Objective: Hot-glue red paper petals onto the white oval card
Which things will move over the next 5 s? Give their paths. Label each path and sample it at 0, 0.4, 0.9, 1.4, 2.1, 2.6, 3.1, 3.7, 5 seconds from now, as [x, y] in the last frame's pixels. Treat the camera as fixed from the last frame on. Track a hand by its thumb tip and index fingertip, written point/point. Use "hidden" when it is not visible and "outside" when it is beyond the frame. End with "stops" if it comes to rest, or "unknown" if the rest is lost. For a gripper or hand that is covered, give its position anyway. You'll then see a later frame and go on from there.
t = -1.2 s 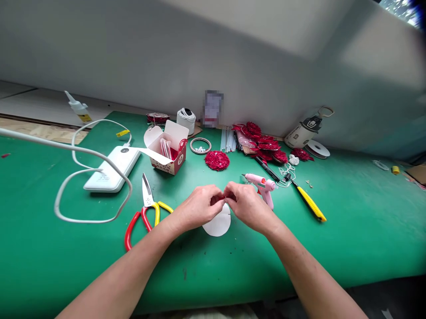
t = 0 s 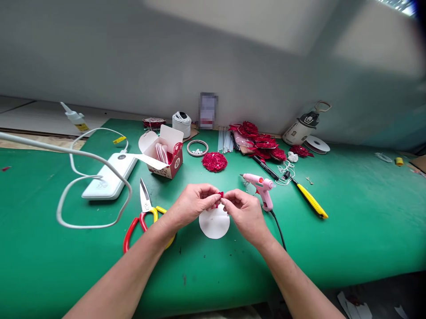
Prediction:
pink hot glue gun: [260, 186] [260, 186] [262, 185] [256, 194] [252, 200] [253, 201] [255, 202] [256, 204] [253, 204]
small red paper petal: [221, 195] [218, 193] [213, 186] [210, 184] [214, 186] stops
left hand: [224, 197]/[222, 200] [222, 194]/[219, 198] [216, 186]/[215, 189] [214, 183]/[212, 187] [218, 185]/[217, 189] [218, 187]/[217, 191] [218, 188]/[218, 191] [218, 186]/[217, 190] [217, 186]/[214, 189]
right hand: [222, 200]/[221, 203] [227, 203]/[223, 206] [265, 194]/[264, 183] [250, 197]/[242, 192] [245, 208]/[240, 213] [246, 211]/[243, 214] [248, 212]/[245, 219] [247, 213]/[252, 222] [244, 213]/[252, 219]

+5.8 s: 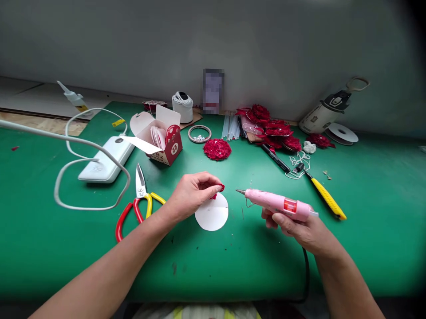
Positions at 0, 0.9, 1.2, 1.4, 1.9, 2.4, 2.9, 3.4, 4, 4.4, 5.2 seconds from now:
pink hot glue gun: [280, 205] [249, 204] [248, 203] stops
left hand: [224, 187]/[223, 188] [218, 192]/[219, 194] stops
right hand: [270, 216]/[260, 211] [243, 213]/[233, 207] [242, 213]/[233, 208] [243, 213]/[233, 205] [242, 213]/[233, 205] [241, 211]/[230, 199] stops

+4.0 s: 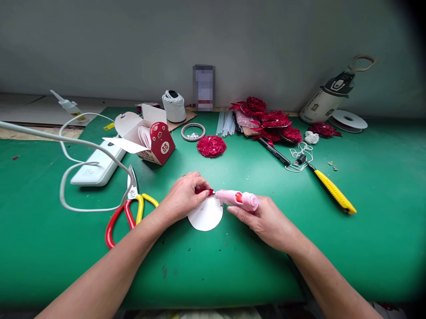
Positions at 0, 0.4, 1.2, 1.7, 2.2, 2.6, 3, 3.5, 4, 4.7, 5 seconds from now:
pink hot glue gun: [238, 199] [239, 199] [237, 199] [241, 201] [239, 200] [241, 205] [235, 209] stops
right hand: [231, 209]/[222, 198] [231, 209]/[222, 194] [228, 209]/[220, 196] [231, 210]/[222, 195] [230, 208]/[222, 194] [232, 214]/[225, 202] [225, 216]/[232, 225] [226, 217]/[223, 215] [226, 216]/[223, 212] [226, 217]/[223, 210] [226, 217]/[224, 214]

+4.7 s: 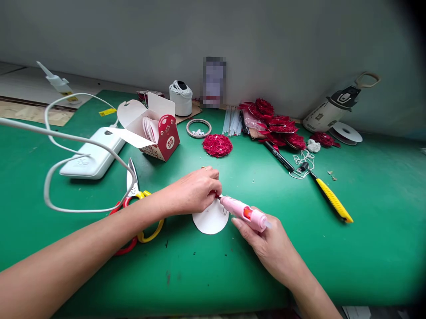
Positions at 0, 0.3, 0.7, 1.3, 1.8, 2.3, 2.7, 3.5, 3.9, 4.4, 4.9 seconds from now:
pink hot glue gun: [244, 213] [245, 213] [245, 213] [243, 212] [233, 222] [228, 229] [226, 233] [226, 235] [226, 236] [225, 233] [224, 231]
right hand: [236, 221]/[231, 213] [236, 221]/[231, 216] [236, 220]/[231, 210] [235, 219]/[234, 225] [232, 226]/[243, 239] [245, 229]/[241, 239] [248, 232]/[241, 244] [244, 233]/[240, 244] [246, 233]/[240, 244] stops

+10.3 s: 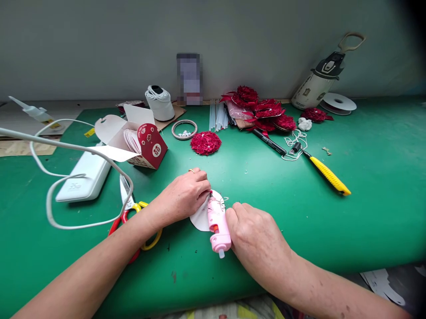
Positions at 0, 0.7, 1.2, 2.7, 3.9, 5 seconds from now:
pink hot glue gun: [218, 224] [224, 225] [223, 225] [226, 220] [242, 235] [291, 212]
left hand: [209, 190]/[210, 195] [211, 191]/[210, 195] [211, 190]/[210, 195] [210, 190]/[209, 195] [205, 192]/[210, 191] [198, 197]/[207, 191]
right hand: [243, 224]/[233, 232] [246, 223]/[239, 235] [237, 220]/[237, 228] [239, 217]/[240, 225] [246, 231]/[250, 245] [271, 221]/[264, 212]

